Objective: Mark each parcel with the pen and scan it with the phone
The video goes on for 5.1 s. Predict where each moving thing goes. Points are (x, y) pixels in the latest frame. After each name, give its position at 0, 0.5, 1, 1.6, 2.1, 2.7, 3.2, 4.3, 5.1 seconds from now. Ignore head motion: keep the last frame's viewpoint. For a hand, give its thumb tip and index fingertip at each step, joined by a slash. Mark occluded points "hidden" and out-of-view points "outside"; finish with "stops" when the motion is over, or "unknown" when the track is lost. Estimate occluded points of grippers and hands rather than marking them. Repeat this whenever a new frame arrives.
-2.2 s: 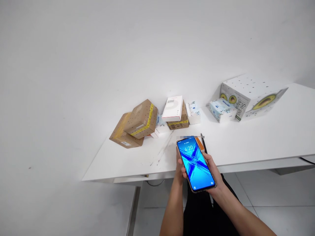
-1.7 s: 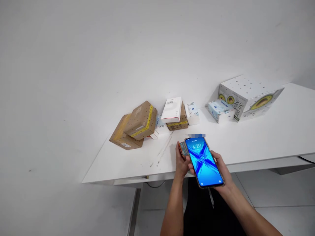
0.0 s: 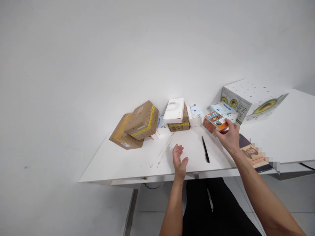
small orange box: (215, 123) (207, 112) stops
white and blue tissue pack: (195, 115) (195, 115) (193, 112) (200, 122) (190, 150) (190, 155) (190, 148) (199, 149) (197, 148)
black pen: (205, 149) (205, 149) (205, 149) (205, 149) (205, 149) (205, 149) (208, 149) (232, 140) (221, 141)
left hand: (187, 157)/(178, 145) (187, 157)/(178, 145) (186, 157)/(179, 146) (187, 156)/(179, 146) (175, 155)/(173, 148) (168, 155)/(167, 148) (186, 157)/(171, 142) (182, 150)/(178, 142) (195, 161)/(179, 142)
right hand: (213, 129)/(224, 119) (205, 125)/(206, 116) (191, 121)/(193, 118) (206, 126)/(208, 122) (203, 144)/(201, 142) (202, 149)/(198, 148) (212, 152)/(204, 151) (222, 137)/(219, 138) (212, 139)/(213, 137)

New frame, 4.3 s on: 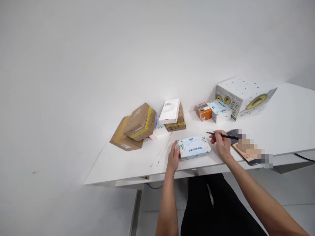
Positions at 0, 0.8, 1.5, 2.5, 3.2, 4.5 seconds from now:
white and blue tissue pack: (194, 147) (194, 147) (192, 147) (188, 148) (188, 148) (193, 146)
black pen: (222, 136) (213, 137) (204, 133) (190, 138) (187, 138) (213, 129)
left hand: (179, 149)/(176, 141) (193, 159)/(176, 141) (193, 158)/(177, 141) (192, 158)/(177, 141) stops
right hand: (216, 134)/(214, 135) (207, 136)/(208, 134) (197, 134)/(195, 134) (188, 143)/(190, 146) (187, 144)/(189, 148) (209, 130)/(208, 135)

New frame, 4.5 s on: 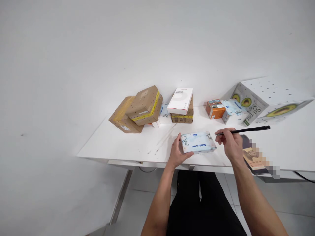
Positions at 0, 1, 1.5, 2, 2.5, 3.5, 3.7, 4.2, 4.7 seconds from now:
smartphone: (254, 156) (247, 150) (235, 168) (198, 166) (205, 163) (259, 158) stops
white and blue tissue pack: (198, 143) (198, 142) (198, 143) (198, 140) (199, 138) (197, 142) (194, 142) (214, 120) (208, 115)
black pen: (243, 130) (218, 140) stops
right hand: (222, 130)/(219, 135) (238, 150)/(247, 145) (243, 158)/(223, 151) (203, 153)/(185, 155) (209, 152)/(193, 152) (207, 153)/(206, 130) (202, 152)/(201, 133) (214, 129)/(227, 120) unknown

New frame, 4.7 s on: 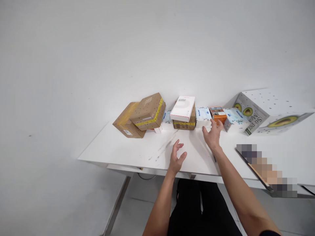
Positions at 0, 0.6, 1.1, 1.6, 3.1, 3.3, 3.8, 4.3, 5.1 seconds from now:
white and blue tissue pack: (210, 123) (203, 117) stops
black pen: (214, 157) (214, 157) (214, 157) (214, 148) (209, 144) stops
flat white power bank box: (183, 108) (186, 117) (193, 153) (193, 153) (184, 149) (185, 149) (192, 150) (189, 146) (187, 152)
left hand: (185, 152)/(179, 140) (167, 145)/(170, 139) (184, 154)/(182, 144) (201, 174)/(193, 158) (162, 149)/(164, 142) (159, 149)/(167, 143) (158, 154)/(166, 149) stops

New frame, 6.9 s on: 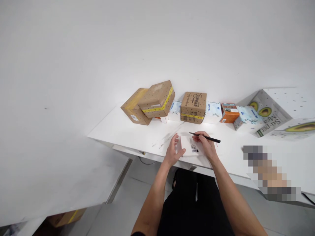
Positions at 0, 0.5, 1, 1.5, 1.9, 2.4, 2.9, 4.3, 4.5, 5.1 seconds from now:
smartphone: (267, 172) (267, 172) (267, 172) (267, 172) (267, 172) (264, 168) (263, 168) (196, 161) (222, 162) (250, 162)
black pen: (205, 137) (198, 140) (195, 140) (220, 147) (224, 153) stops
flat white power bank box: (193, 146) (198, 145) (197, 146) (198, 146) (200, 146) (200, 145) (201, 146) (203, 145) (200, 145) (199, 144)
left hand: (185, 150)/(178, 134) (191, 157)/(182, 134) (192, 158)/(181, 134) (191, 157)/(181, 134) (191, 157)/(181, 134) (191, 157)/(181, 134) (192, 157)/(181, 134) (188, 153)/(181, 135) (192, 157)/(181, 135) (187, 155)/(177, 134)
right hand: (198, 135)/(196, 134) (190, 140)/(190, 142) (189, 141)/(189, 143) (210, 137)/(209, 134) (230, 151)/(222, 141) (244, 160)/(258, 153) (266, 161)/(258, 153) (201, 151)/(187, 151) (229, 154)/(216, 149) (233, 155)/(243, 149)

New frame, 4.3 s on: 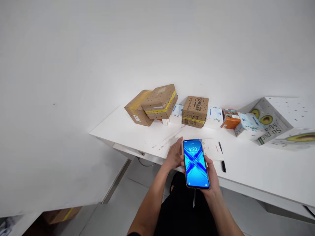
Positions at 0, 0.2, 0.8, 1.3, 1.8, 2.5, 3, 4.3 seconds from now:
smartphone: (196, 164) (221, 167) (250, 170) (253, 173) stops
flat white power bank box: (203, 149) (201, 149) (200, 148) (199, 155) (250, 123) stops
small printed cardboard box with yellow tape: (195, 111) (195, 111) (195, 111) (195, 111) (195, 111) (195, 110) (191, 128) (191, 136)
left hand: (188, 156)/(182, 138) (191, 160)/(182, 138) (186, 158)/(178, 137) (180, 159)/(178, 137) (177, 148)/(176, 137) (179, 149)/(179, 143) (165, 141)/(166, 134) (169, 143)/(173, 138)
right hand: (201, 155)/(187, 154) (229, 159)/(216, 154) (233, 161)/(243, 156) (218, 171)/(217, 149) (245, 134)/(267, 130) (190, 118)/(194, 107) (205, 155)/(201, 156) (214, 149)/(206, 145)

